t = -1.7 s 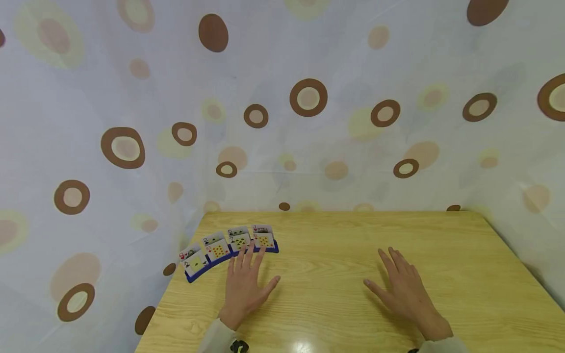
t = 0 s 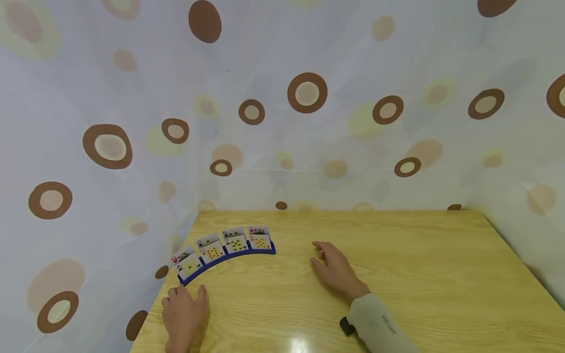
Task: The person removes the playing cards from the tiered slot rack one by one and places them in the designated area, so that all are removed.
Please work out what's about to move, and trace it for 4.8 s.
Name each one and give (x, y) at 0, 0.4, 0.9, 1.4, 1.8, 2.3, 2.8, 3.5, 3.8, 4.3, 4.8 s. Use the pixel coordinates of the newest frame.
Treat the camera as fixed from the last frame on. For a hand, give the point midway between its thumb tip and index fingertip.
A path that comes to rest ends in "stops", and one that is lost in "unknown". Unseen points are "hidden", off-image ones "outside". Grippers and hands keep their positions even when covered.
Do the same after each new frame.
blue curved card rack: (226, 256) (226, 256) (226, 256) (226, 256) (226, 255) (226, 257) (234, 259) (261, 254) (269, 254) (289, 254) (297, 256)
eight of diamonds card: (260, 241) (260, 241) (260, 241) (260, 241) (260, 241) (260, 243) (268, 246) (296, 246) (305, 247) (328, 251) (336, 254)
seven of clubs card: (236, 243) (236, 243) (236, 243) (236, 243) (236, 243) (237, 245) (244, 247) (271, 244) (280, 244) (302, 246) (309, 248)
ten of diamonds card: (213, 252) (213, 252) (213, 252) (213, 252) (212, 251) (212, 254) (219, 254) (247, 249) (256, 249) (276, 248) (284, 250)
two of spades card: (189, 266) (189, 266) (189, 266) (189, 266) (189, 265) (189, 268) (196, 268) (223, 259) (232, 259) (253, 256) (260, 257)
left hand: (203, 285) (202, 284) (200, 284) (195, 282) (194, 278) (193, 278) (200, 278) (225, 269) (235, 268) (253, 265) (260, 266)
right hand: (317, 249) (302, 246) (286, 246) (278, 245) (277, 244) (277, 244) (285, 247) (311, 249) (321, 251) (342, 256) (351, 259)

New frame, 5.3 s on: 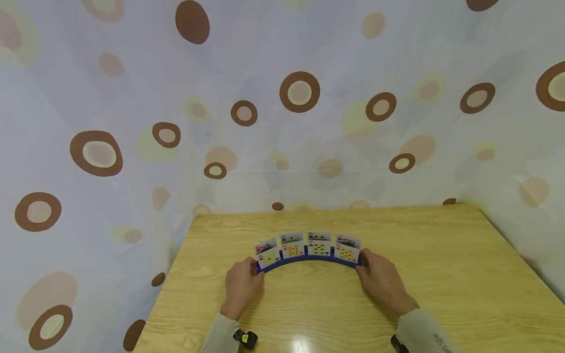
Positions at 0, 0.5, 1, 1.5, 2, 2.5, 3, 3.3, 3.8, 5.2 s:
eight of diamonds card: (347, 253) (351, 253) (352, 253) (352, 253) (352, 252) (352, 252) (352, 251) (350, 257) (333, 280) (330, 296)
right hand: (361, 257) (365, 258) (366, 258) (366, 259) (367, 256) (365, 257) (366, 255) (364, 259) (350, 281) (346, 295)

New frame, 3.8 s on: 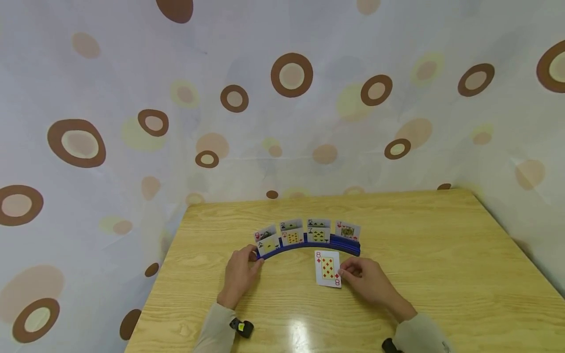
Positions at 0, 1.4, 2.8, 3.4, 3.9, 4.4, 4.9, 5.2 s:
eight of diamonds card: (328, 268) (324, 283) stops
seven of clubs card: (319, 235) (319, 235) (319, 235) (319, 236) (331, 248) (345, 277) (352, 282) (354, 278)
right hand: (344, 268) (340, 283) (336, 237) (335, 237) (347, 250) (363, 273) (369, 276) (370, 273)

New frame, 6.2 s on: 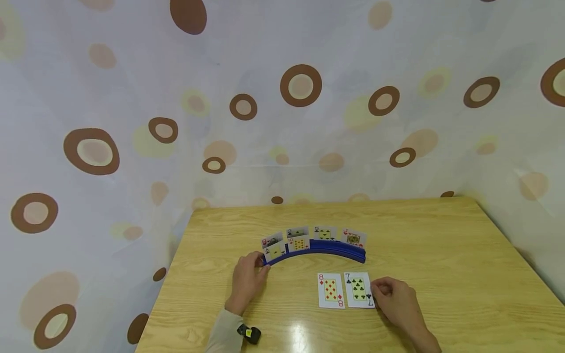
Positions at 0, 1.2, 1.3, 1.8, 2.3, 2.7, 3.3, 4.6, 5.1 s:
ten of diamonds card: (298, 243) (298, 243) (298, 243) (298, 243) (298, 243) (298, 243) (299, 244) (313, 244) (327, 253)
right hand: (374, 282) (345, 256) (341, 254) (331, 248) (323, 245) (318, 241) (314, 241) (329, 244) (344, 249)

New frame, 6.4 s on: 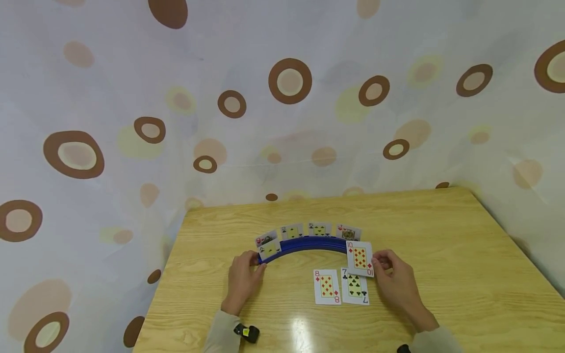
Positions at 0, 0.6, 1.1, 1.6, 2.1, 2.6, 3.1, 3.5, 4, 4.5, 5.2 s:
ten of diamonds card: (360, 258) (378, 273) (377, 277) (377, 269) (377, 267) (377, 278) stops
right hand: (375, 256) (394, 269) (393, 274) (394, 267) (393, 266) (393, 273) (393, 274) (389, 275) (389, 275) (379, 267) (337, 245)

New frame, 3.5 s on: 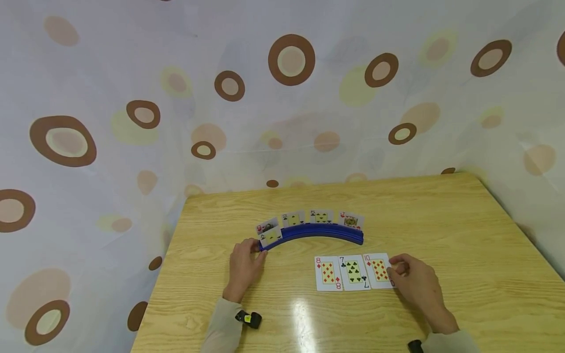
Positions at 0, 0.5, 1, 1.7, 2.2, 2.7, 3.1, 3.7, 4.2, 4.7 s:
right hand: (391, 263) (390, 263) (381, 255) (339, 233) (317, 232) (302, 228) (294, 227) (288, 229) stops

